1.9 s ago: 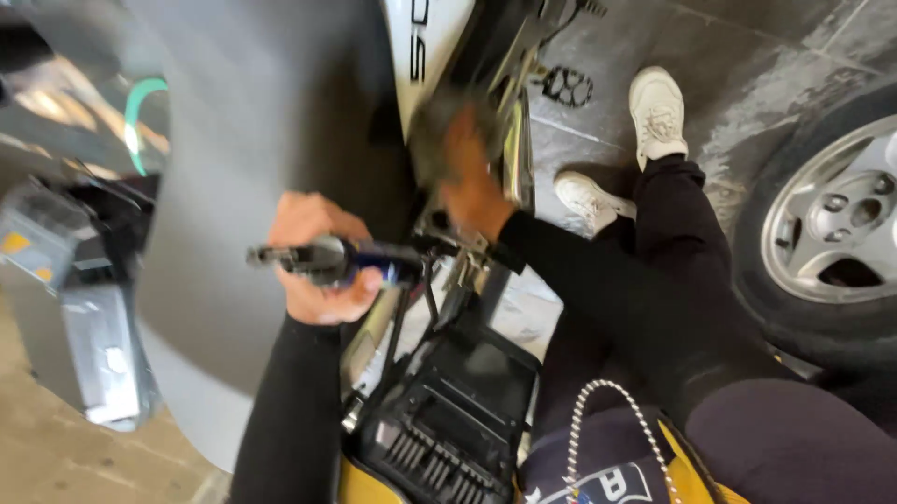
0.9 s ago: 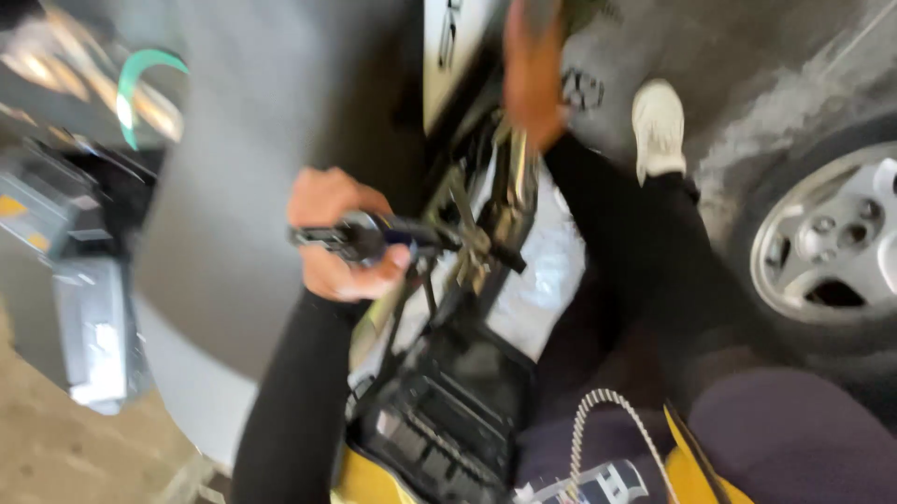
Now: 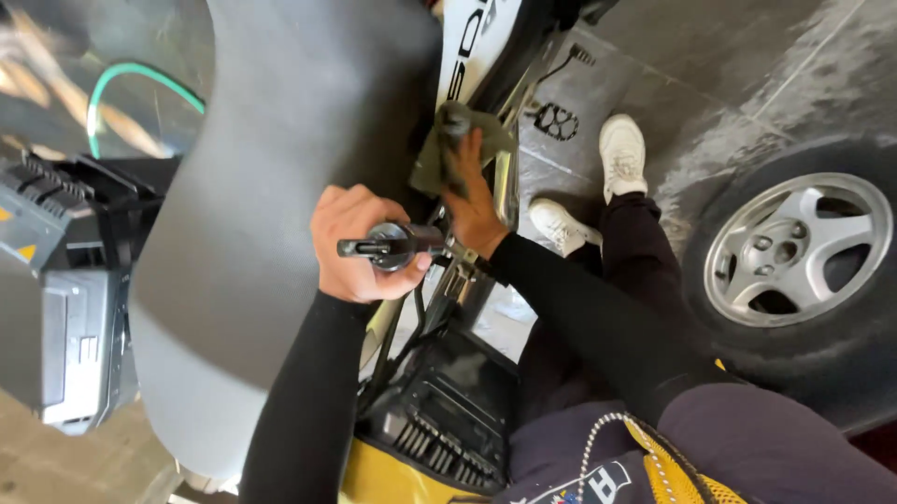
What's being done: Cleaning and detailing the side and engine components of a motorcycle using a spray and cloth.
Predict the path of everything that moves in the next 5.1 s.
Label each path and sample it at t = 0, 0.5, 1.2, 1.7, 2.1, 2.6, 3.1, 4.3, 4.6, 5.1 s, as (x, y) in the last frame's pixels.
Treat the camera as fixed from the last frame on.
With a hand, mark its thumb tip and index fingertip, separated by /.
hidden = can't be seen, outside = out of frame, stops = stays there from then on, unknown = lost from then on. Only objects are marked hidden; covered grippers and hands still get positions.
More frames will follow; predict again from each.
dark blue spray bottle with black trigger: (402, 246) (390, 241) (407, 230) (461, 224) (493, 220) (524, 216) (542, 226) (536, 245) (534, 241) (521, 234)
gray-green microfiber cloth: (455, 144) (510, 104) (532, 91) outside outside (551, 25) (534, 65) (524, 45) (499, 79) (536, 51)
left hand: (434, 252)/(398, 231) (418, 249)/(379, 232) (431, 234)/(392, 212) unknown
right hand: (445, 191)/(445, 142) (501, 126)/(496, 125) (559, 52)/(538, 65) (599, 44)/(575, 50) outside outside/(549, 9) (493, 122)/(454, 145) (491, 113)/(479, 65) (489, 128)/(466, 109) (510, 97)/(496, 62)

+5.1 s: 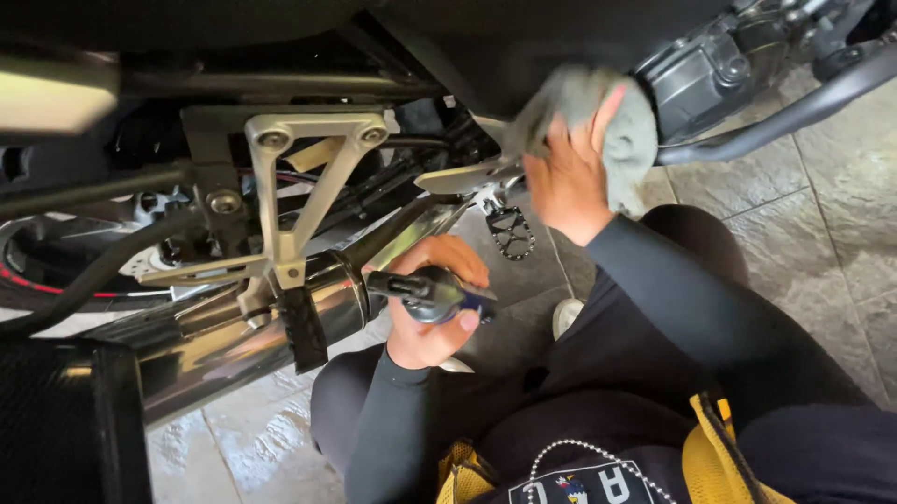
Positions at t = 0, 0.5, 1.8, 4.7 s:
dark blue spray bottle with black trigger: (442, 295) (425, 301) (620, 258) (506, 265)
gray-green microfiber cloth: (589, 133) (730, 58) hidden outside
left hand: (480, 316)/(469, 280) (448, 316)/(422, 261) (648, 267)/(613, 208) (519, 268)/(512, 229)
right hand: (521, 156)/(538, 109) (587, 92)/(635, 38) unknown

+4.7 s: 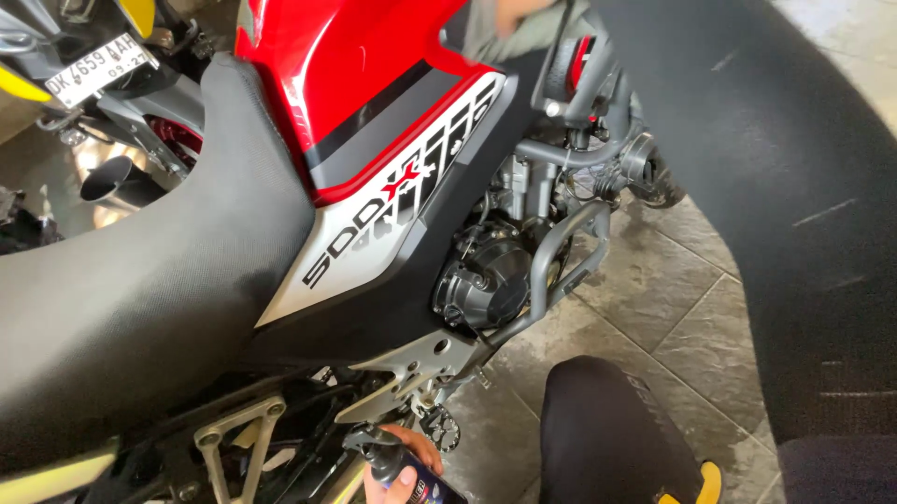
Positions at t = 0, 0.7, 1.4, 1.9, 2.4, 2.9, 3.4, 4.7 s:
dark blue spray bottle with black trigger: (402, 470) (401, 488) (494, 371) (532, 198) (552, 93) (511, 155) (442, 273) (425, 82)
gray-green microfiber cloth: (491, 28) (465, 377) (644, 332) (730, 297) (742, 288) (706, 198) (654, 68) outside
left hand: (409, 469)/(404, 437) (404, 485)/(399, 452) (522, 356)/(492, 310) (586, 168)/(583, 121) (574, 103)/(576, 67) (542, 172)/(530, 103) (481, 273)/(479, 228) (562, 51)/(545, 67)
right hand: (474, 36)/(477, 27) (490, 322)/(465, 303) (663, 338)/(631, 316) (756, 316)/(726, 252) (775, 307)/(756, 253) unknown

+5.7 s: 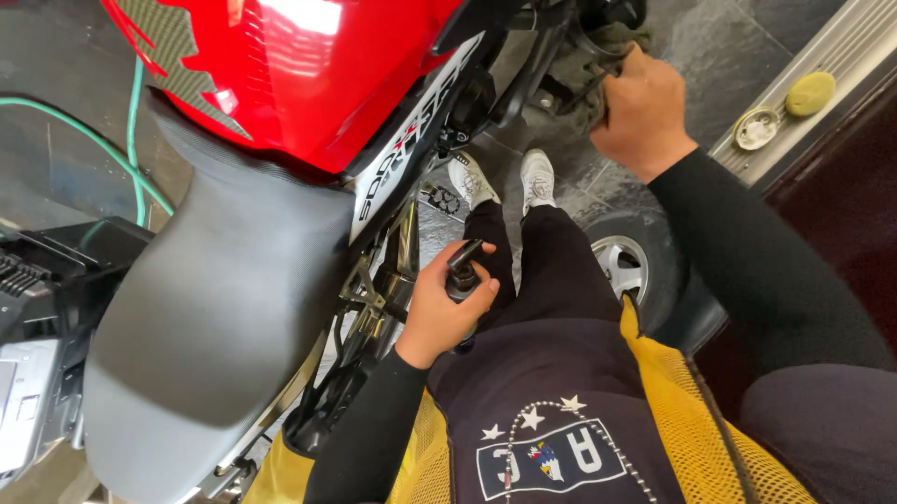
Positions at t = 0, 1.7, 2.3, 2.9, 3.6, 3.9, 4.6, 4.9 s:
dark blue spray bottle with black trigger: (462, 283) (471, 278) (436, 292) (488, 288) (464, 316) (460, 332) (465, 319) (429, 343)
gray-green microfiber cloth: (603, 67) (598, 69) outside (544, 29) (634, 125) (609, 52) (589, 68) (670, 85)
left hand: (496, 287)/(491, 255) (509, 285)/(506, 243) (478, 286)/(469, 245) (537, 277)/(519, 224) (511, 300)/(484, 258) (504, 311)/(483, 269) (510, 322)/(496, 277) (470, 330)/(452, 290)
right hand: (591, 91)/(593, 77) (612, 31)/(608, 16) (673, 20)/outside (567, 121)/(546, 92) (676, 137)/(648, 123) (609, 85)/(624, 57) (578, 129)/(582, 95) (710, 61)/(702, 45)

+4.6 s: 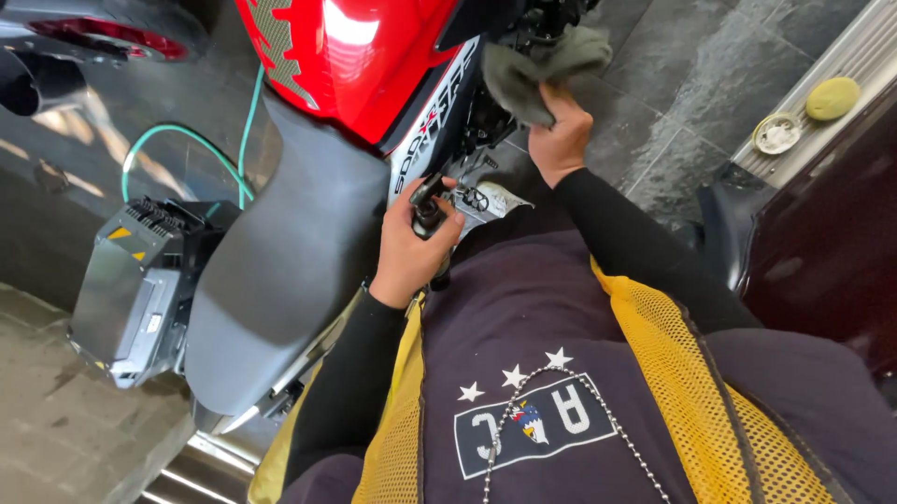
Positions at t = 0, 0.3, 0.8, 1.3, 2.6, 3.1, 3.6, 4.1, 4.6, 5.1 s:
dark blue spray bottle with black trigger: (429, 221) (407, 240) (428, 227) (458, 189) (388, 255) (371, 220) (444, 120) (439, 128) (574, 10) outside
gray-green microfiber cloth: (544, 70) (601, 78) outside (594, 9) outside (533, 7) outside (549, 95) (667, 57) outside
left hand: (460, 225)/(451, 194) (435, 233)/(424, 204) (456, 213)/(440, 183) (488, 173)/(470, 143) (410, 240)/(389, 219) (394, 203)/(378, 177) (478, 120)/(470, 84) (476, 128)/(467, 92) (587, 25)/outside outside
right hand: (542, 116)/(541, 90) (628, 58)/(618, 46) outside (578, 59)/(577, 42) (510, 42)/(524, 24) (578, 10)/outside (575, 47)/outside (564, 101)/(556, 61) (681, 73)/(688, 27) outside

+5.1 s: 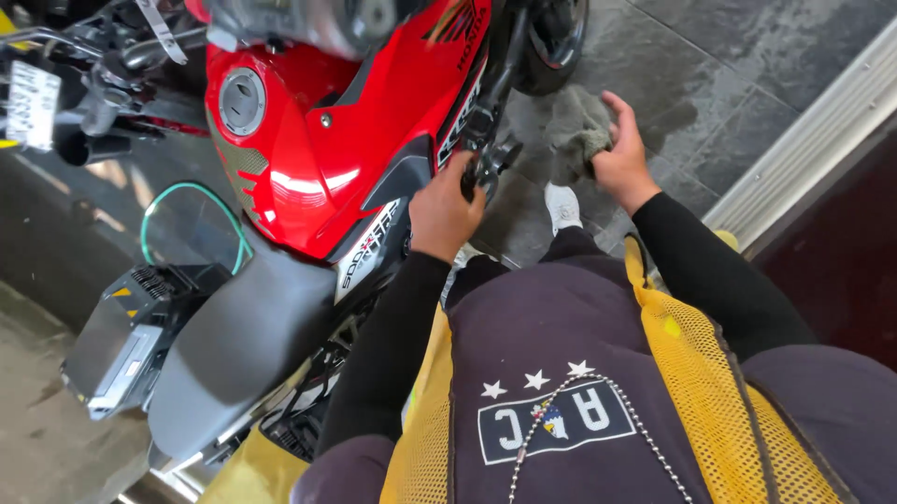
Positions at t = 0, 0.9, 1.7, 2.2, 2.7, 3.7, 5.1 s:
dark blue spray bottle with black trigger: (476, 175) (430, 284) (417, 297) (405, 292) (409, 286) (494, 172) (474, 264)
gray-green microfiber cloth: (575, 130) (489, 134) (501, 164) (482, 110) (518, 109) (515, 47) (520, 74)
left hand: (481, 189)/(471, 158) (450, 281)/(447, 258) (437, 296)/(435, 272) (428, 292)/(424, 270) (431, 278)/(426, 257) (512, 175)/(494, 150) (487, 244)/(474, 222)
right hand: (583, 143)/(595, 94) (477, 184)/(463, 173) (506, 141)/(503, 125) (492, 122)/(504, 94) (506, 140)/(504, 113) (508, 92)/(501, 72) (509, 117)/(501, 93)

